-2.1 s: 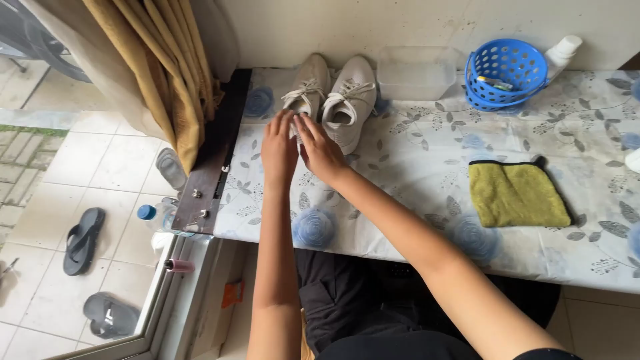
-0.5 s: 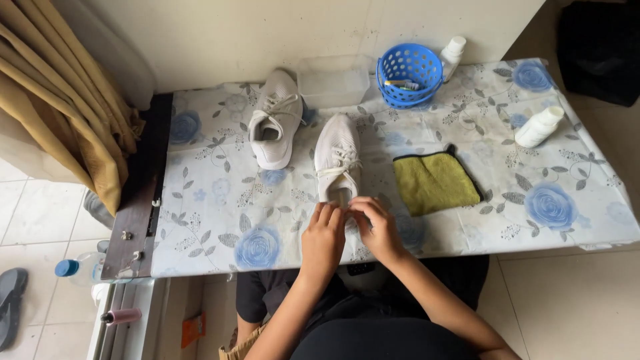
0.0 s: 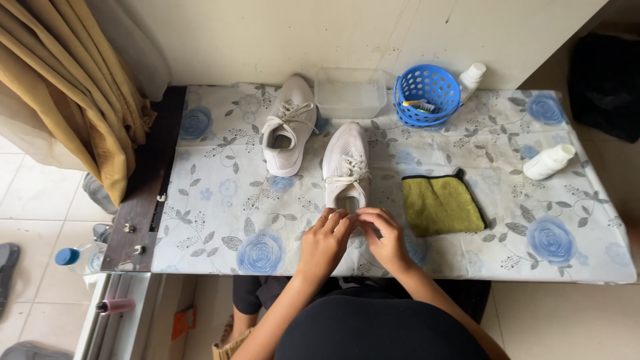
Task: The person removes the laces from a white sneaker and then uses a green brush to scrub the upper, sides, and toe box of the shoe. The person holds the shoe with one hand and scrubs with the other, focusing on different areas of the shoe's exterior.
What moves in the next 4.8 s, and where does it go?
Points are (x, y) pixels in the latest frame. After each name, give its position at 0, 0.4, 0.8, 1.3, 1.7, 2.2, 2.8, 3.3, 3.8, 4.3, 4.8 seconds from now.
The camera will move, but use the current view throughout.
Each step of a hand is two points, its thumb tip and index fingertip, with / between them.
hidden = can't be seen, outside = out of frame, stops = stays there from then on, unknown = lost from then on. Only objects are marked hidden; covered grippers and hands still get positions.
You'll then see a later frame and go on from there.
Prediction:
left hand: (351, 221)/(354, 219) (343, 232)/(338, 210) (340, 232)/(336, 210) (346, 193)/(342, 174) (343, 193)/(343, 176) (343, 190)/(342, 175) (343, 194)/(337, 179) (340, 195)/(335, 176) (340, 194)/(336, 178) (347, 181)/(343, 182) (270, 164)/(289, 165)
right hand: (361, 220)/(357, 220) (360, 223)/(357, 219) (388, 202)/(380, 198) (371, 181)/(368, 168) (379, 181)/(380, 179) (440, 176)/(443, 173) (366, 181)/(360, 176) (387, 172)/(387, 169) (456, 163)/(459, 159) (351, 188)/(356, 182) (375, 179)/(375, 179)

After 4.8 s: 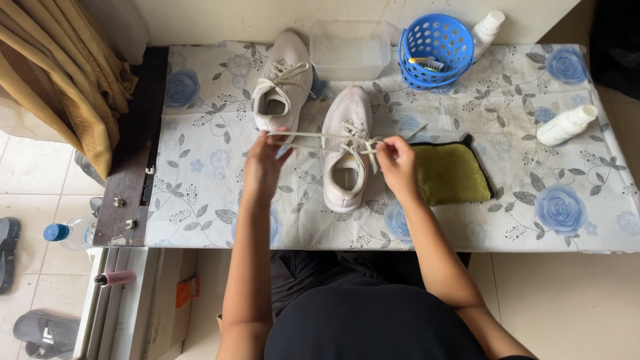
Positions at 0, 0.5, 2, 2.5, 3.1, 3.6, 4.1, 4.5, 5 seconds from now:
white sneaker: (347, 145) (347, 145) (345, 144) (344, 145) (342, 148) (341, 151) (341, 151) (339, 153) (333, 145)
green scrub brush: (432, 65) (432, 65) (432, 65) (432, 65) (432, 65) (432, 65) (432, 65) (446, 61) (446, 42)
left hand: (263, 132)/(284, 132) (212, 182)/(221, 184) (313, 164)/(308, 163) (352, 184)/(341, 183) (347, 194)/(338, 182) (301, 187)/(304, 187) (262, 198)/(241, 185) (336, 213)/(331, 199) (334, 193)/(306, 192)
right hand: (377, 146)/(378, 146) (444, 153)/(467, 138) (376, 162)/(387, 152) (356, 174)/(361, 154) (351, 208)/(361, 213) (383, 178)/(383, 185) (426, 82)/(434, 66) (463, 57)/(459, 56) (445, 71)/(447, 76)

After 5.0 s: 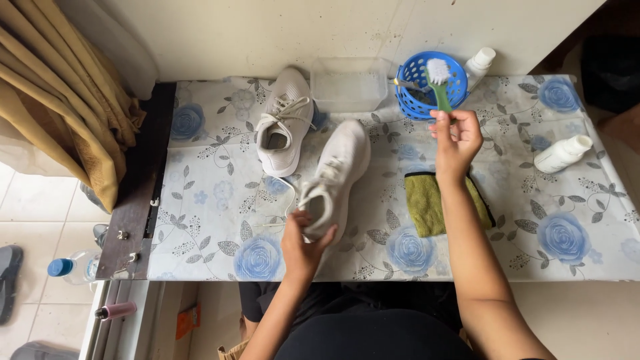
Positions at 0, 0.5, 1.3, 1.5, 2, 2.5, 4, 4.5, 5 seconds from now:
white sneaker: (334, 180) (344, 189) (333, 191) (330, 189) (329, 189) (335, 188) (336, 187) (342, 198) (355, 222)
green scrub brush: (440, 88) (359, 89) (337, 96) (334, 101) (336, 98) (348, 86) (372, 95) (410, 184) (382, 229)
left hand: (336, 228)/(308, 228) (328, 221)/(298, 223) (312, 222)/(296, 215) (310, 222)/(298, 217) (310, 221)/(298, 215) (314, 221)/(301, 217) (340, 240)/(304, 215) (340, 258)/(306, 218) (345, 281)/(319, 239)
right hand: (440, 111)/(443, 116) (385, 105)/(383, 94) (353, 117)/(362, 112) (353, 110)/(356, 106) (347, 104)/(350, 100) (361, 97)/(360, 91) (395, 110)/(387, 106) (426, 194)/(407, 187) (395, 240)/(397, 224)

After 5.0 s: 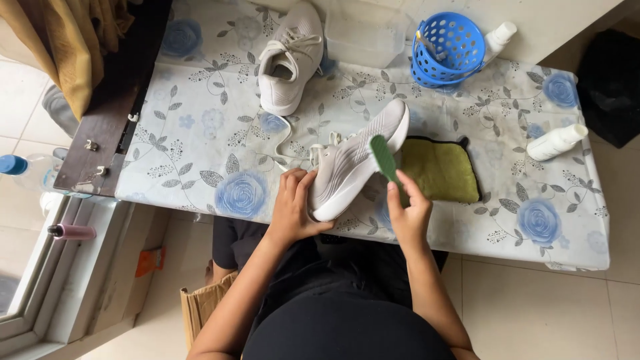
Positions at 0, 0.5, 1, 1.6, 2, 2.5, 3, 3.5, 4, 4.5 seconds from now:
white sneaker: (354, 163) (362, 170) (359, 171) (361, 170) (363, 169) (365, 170) (367, 171) (361, 163) (363, 163) (362, 168)
green scrub brush: (386, 163) (372, 193) (352, 202) (369, 187) (377, 180) (344, 200) (359, 183) (364, 180) (339, 194) (372, 169)
left hand: (334, 220)/(316, 171) (333, 228)/(315, 186) (334, 229)/(309, 189) (334, 227)/(310, 188) (334, 229)/(307, 183) (337, 229)/(310, 186) (334, 224)/(314, 184) (327, 219)/(304, 179) (332, 219)/(310, 181) (332, 220)/(311, 182)
right hand: (391, 185)/(396, 170) (374, 213)/(383, 197) (353, 222)/(359, 207) (371, 207)/(377, 190) (381, 200)/(388, 182) (351, 222)/(357, 202) (365, 206)/(372, 187) (366, 201)/(373, 182) (347, 216)/(352, 197) (376, 192)/(384, 175)

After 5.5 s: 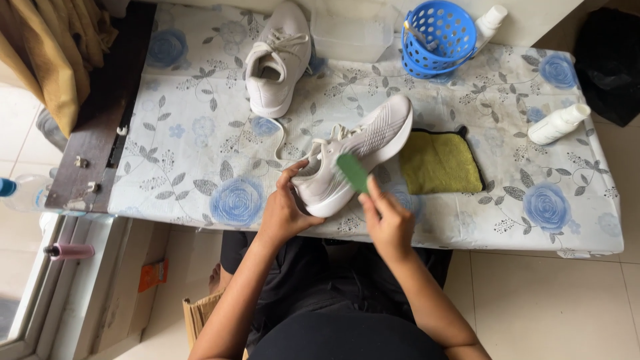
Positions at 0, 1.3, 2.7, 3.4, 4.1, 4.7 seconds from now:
green scrub brush: (356, 176) (340, 202) (356, 159) (363, 161) (348, 178) (352, 182)
right hand: (361, 197)/(366, 179) (352, 220)/(351, 201) (362, 181)/(368, 163) (370, 187)/(379, 167) (364, 196)/(363, 179) (365, 202)/(366, 186)

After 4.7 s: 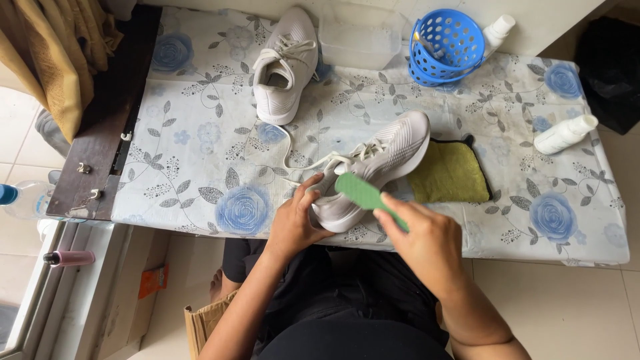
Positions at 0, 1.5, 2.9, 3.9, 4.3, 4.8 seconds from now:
white sneaker: (371, 167) (372, 168) (375, 166) (364, 157) (358, 168) (363, 167)
green scrub brush: (365, 195) (353, 192) (361, 179) (352, 189) (399, 63) (362, 40)
left hand: (341, 227)/(320, 193) (342, 228)/(321, 193) (346, 228)/(322, 194) (339, 224)/(307, 184) stops
right hand: (379, 215)/(380, 199) (367, 205)/(365, 190) (379, 191)/(374, 178) (360, 209)/(365, 191) (404, 85)/(414, 72) (383, 52)/(374, 43)

